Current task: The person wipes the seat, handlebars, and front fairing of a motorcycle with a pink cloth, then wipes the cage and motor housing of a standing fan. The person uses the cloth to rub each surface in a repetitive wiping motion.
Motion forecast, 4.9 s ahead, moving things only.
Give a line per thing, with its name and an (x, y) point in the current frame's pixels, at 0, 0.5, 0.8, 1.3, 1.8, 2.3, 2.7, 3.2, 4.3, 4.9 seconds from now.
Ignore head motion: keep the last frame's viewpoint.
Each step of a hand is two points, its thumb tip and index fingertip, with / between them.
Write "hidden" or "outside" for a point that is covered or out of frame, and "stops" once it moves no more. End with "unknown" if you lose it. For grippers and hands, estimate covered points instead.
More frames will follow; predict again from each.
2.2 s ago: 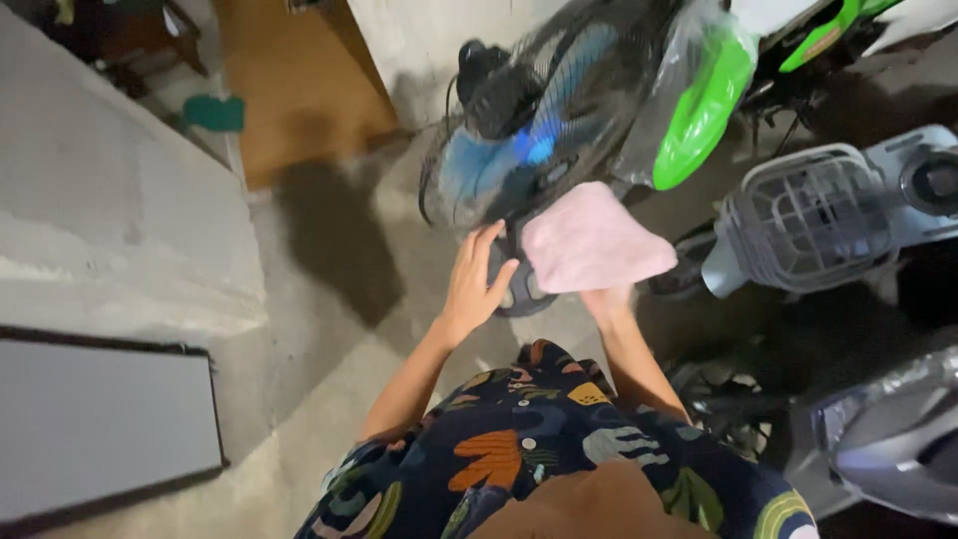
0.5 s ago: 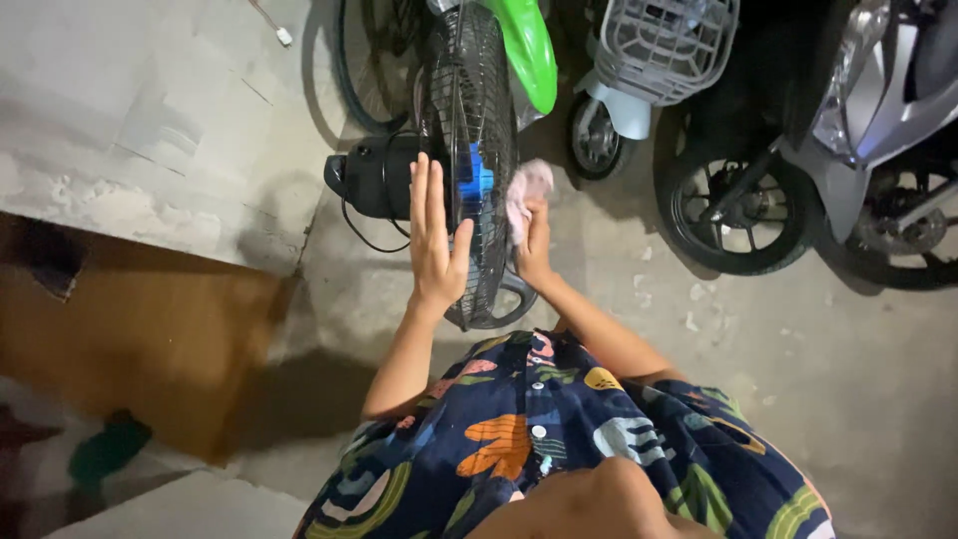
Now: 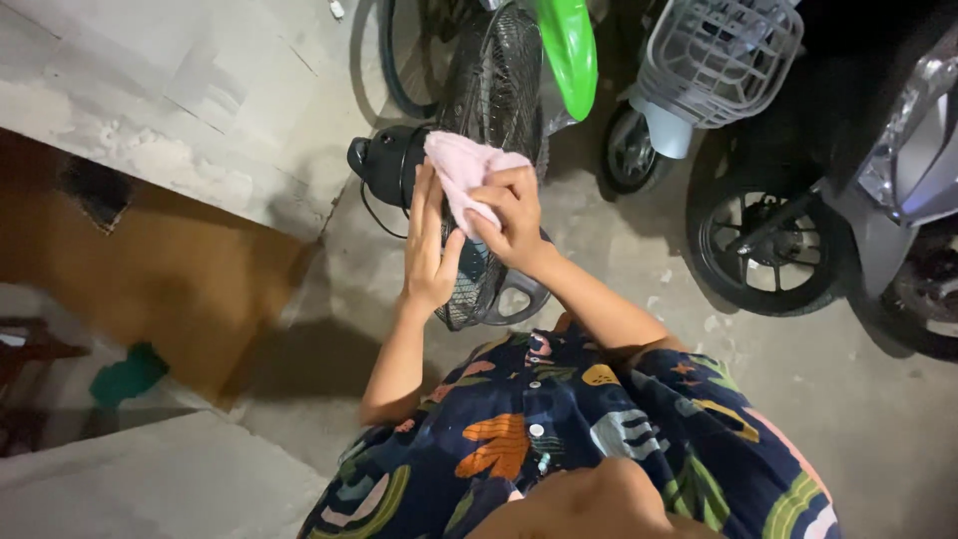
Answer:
pink cloth: (467, 171) (555, 102) (555, 100) (546, 11) (558, 56) (560, 168) outside (548, 132) (485, 169) (477, 218)
black standing fan with blue blades: (472, 172) (548, 150) (552, 140) (579, 123) (565, 122) (566, 112) (569, 112) (555, 118) (515, 120) (458, 163)
left hand: (457, 223)/(441, 174) (525, 191)/(483, 139) (552, 175)/(495, 131) (552, 176)/(510, 123) (529, 192)/(484, 143) (526, 183)/(482, 135) (535, 183)/(496, 133) (527, 182)/(483, 136) (502, 216)/(460, 175) (451, 238)/(429, 197)
right hand: (475, 217)/(474, 197) (562, 122)/(559, 106) (559, 123)/(551, 109) (557, 28)/(547, 7) (564, 61)/(564, 40) (561, 156)/(560, 149) (545, 11)/outside (548, 108)/(537, 99) (514, 194)/(495, 173) (500, 238)/(489, 229)

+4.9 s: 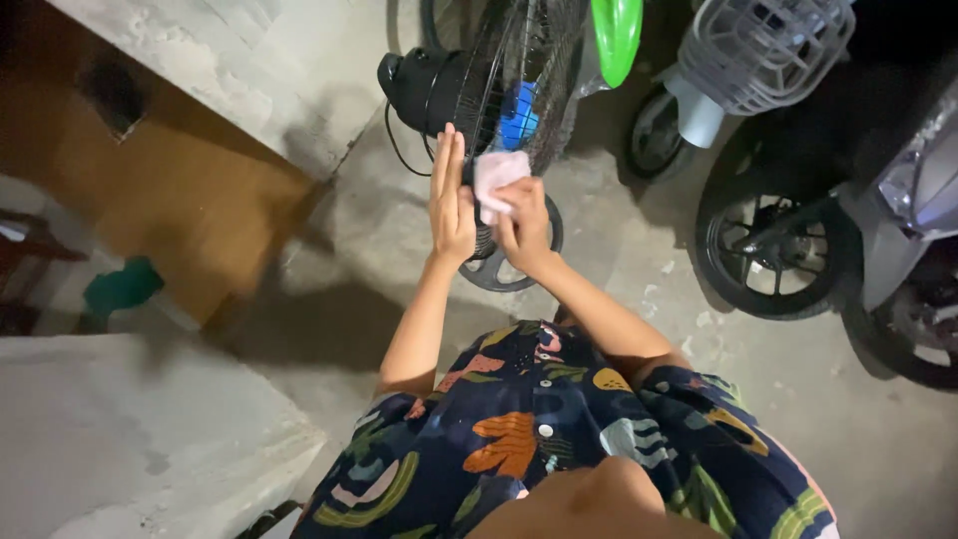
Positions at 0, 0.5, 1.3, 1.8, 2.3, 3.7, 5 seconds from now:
pink cloth: (498, 178) (531, 194) (487, 236) (565, 147) (598, 156) (611, 91) (576, 142)
black standing fan with blue blades: (497, 108) (487, 116) (486, 123) (492, 110) (548, 81) (564, 78) (551, 85)
left hand: (467, 183)/(460, 137) (453, 207)/(439, 165) (438, 204)/(435, 164) (431, 205)/(428, 164) (499, 186)/(465, 151) (561, 154)/(502, 135) (554, 179)/(502, 138)
right hand: (513, 205)/(505, 193) (527, 196)/(534, 184) (488, 240)/(501, 222) (557, 158)/(565, 140) (610, 161)/(615, 145) (606, 90)/(624, 61) (586, 151)/(588, 126)

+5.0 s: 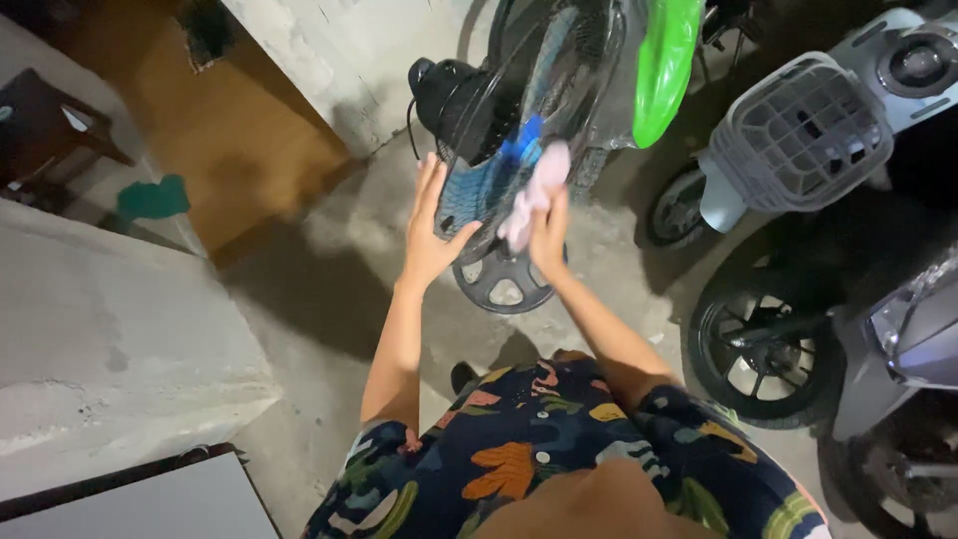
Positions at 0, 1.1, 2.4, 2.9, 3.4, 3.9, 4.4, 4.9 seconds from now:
pink cloth: (536, 192) (561, 240) (564, 184) (509, 186) (556, 192) (552, 193) (503, 214) (494, 208)
black standing fan with blue blades: (509, 135) (540, 138) (529, 165) (551, 203) (530, 206) (534, 222) (533, 205) (531, 210)
left hand: (483, 220)/(444, 163) (506, 234)/(510, 171) (466, 154)/(477, 96) (454, 192)/(505, 136) (449, 199)/(503, 150) (443, 204)/(495, 156) (443, 197)/(491, 148) (445, 196)/(492, 148)
right hand: (541, 203)/(552, 182) (553, 245)/(572, 223) (554, 230)/(553, 188) (493, 211)/(523, 195) (545, 232)/(542, 216) (528, 170)/(538, 160) (473, 222)/(495, 199) (471, 204)/(492, 192)

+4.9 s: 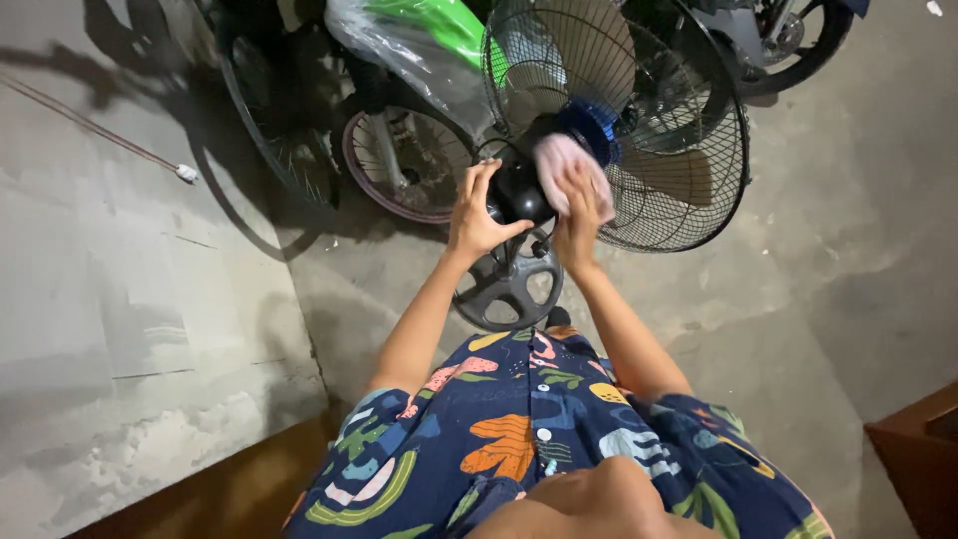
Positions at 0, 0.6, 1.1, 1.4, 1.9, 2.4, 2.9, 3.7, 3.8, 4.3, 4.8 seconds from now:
pink cloth: (569, 172) (549, 169) (724, 111) (614, 134) (708, 126) (578, 195) (587, 160) (577, 168) (584, 154) (584, 116) (593, 31)
black standing fan with blue blades: (575, 138) (574, 137) (568, 130) (566, 130) (557, 129) (565, 137) (553, 137) (563, 142) (560, 144) (564, 138) (566, 135)
left hand: (528, 227)/(499, 164) (525, 228)/(494, 164) (523, 223)/(491, 164) (530, 225)/(493, 172) (517, 230)/(484, 171) (519, 240)/(486, 179) (539, 212)/(519, 142) (547, 210)/(527, 168) (547, 209)/(528, 168) (536, 192)/(535, 160) (542, 193)/(543, 161)
right hand: (559, 195)/(549, 172) (537, 201)/(536, 171) (707, 146)/(710, 141) (617, 150)/(621, 127) (713, 159)/(712, 136) (601, 205)/(593, 199) (594, 178)/(582, 170) (563, 187)/(542, 161) (575, 159)/(559, 147) (561, 143)/(538, 124) (572, 79)/(532, 42)

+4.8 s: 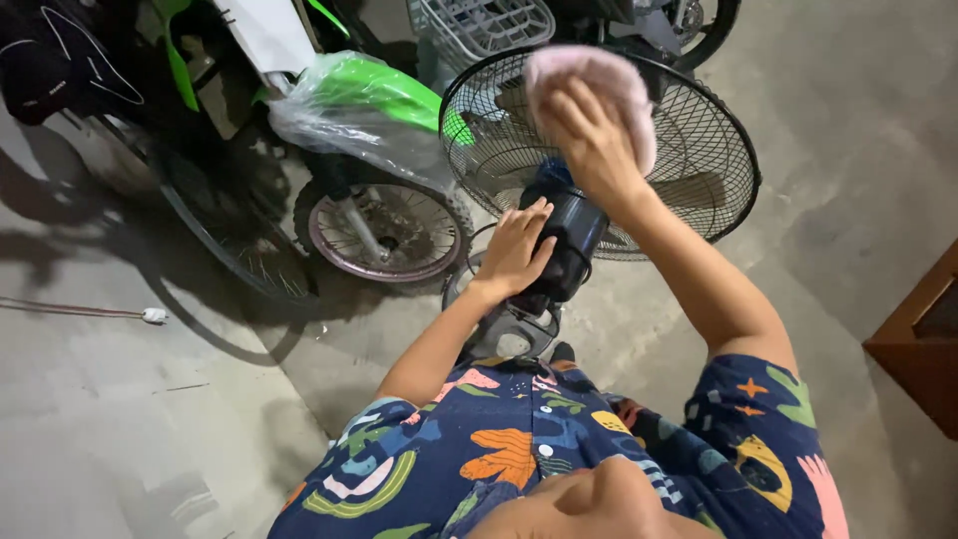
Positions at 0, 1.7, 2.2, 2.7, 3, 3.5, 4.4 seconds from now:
pink cloth: (591, 93) (508, 141) (544, 99) (605, 132) (647, 124) (689, 125) (695, 206)
black standing fan with blue blades: (575, 183) (583, 186) (593, 183) (570, 171) (564, 166) (535, 168) (588, 182)
left hand: (553, 236)/(554, 207) (439, 108)/(459, 101) (440, 127)/(456, 111) (458, 124)/(435, 97) (451, 122)/(431, 99) (417, 122)/(404, 103) (600, 188)/(633, 77)
right hand: (575, 134)/(536, 105) (534, 163)/(552, 176) (506, 126)/(475, 98) (590, 151)/(568, 142) (635, 107)/(615, 103) (692, 138)/(701, 109) (671, 214)/(712, 195)

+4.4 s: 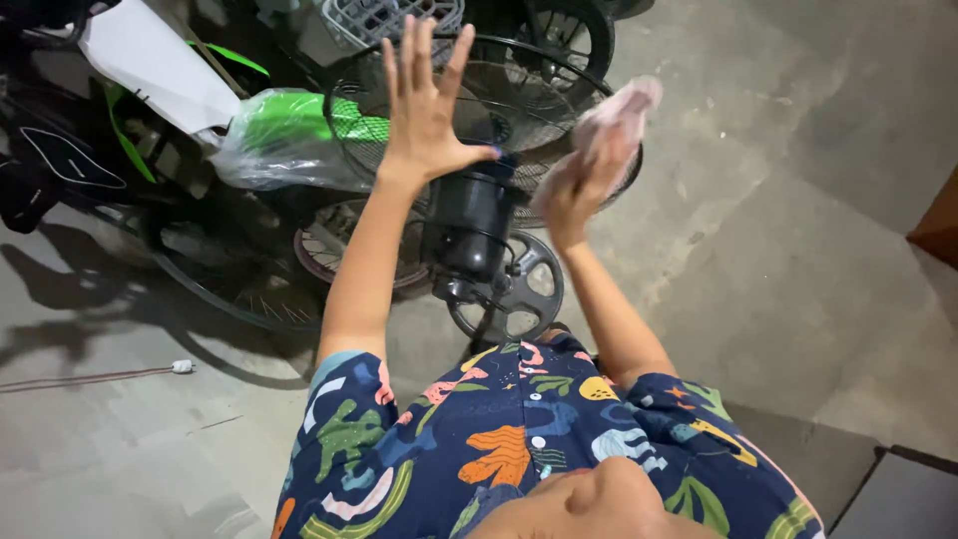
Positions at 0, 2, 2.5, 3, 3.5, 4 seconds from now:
pink cloth: (602, 138) (583, 199) (585, 210) (617, 235) (577, 212) (545, 123)
black standing fan with blue blades: (482, 157) (506, 144) (508, 148) (510, 153) (498, 175) (541, 182)
left hand: (507, 154)/(467, 32) (504, 123)/(457, 26) unknown
right hand: (585, 154)/(609, 121) (602, 210)/(607, 186) (623, 213)/(598, 202) (636, 224)/(628, 220) (591, 219)/(594, 207) (568, 149)/(535, 124)

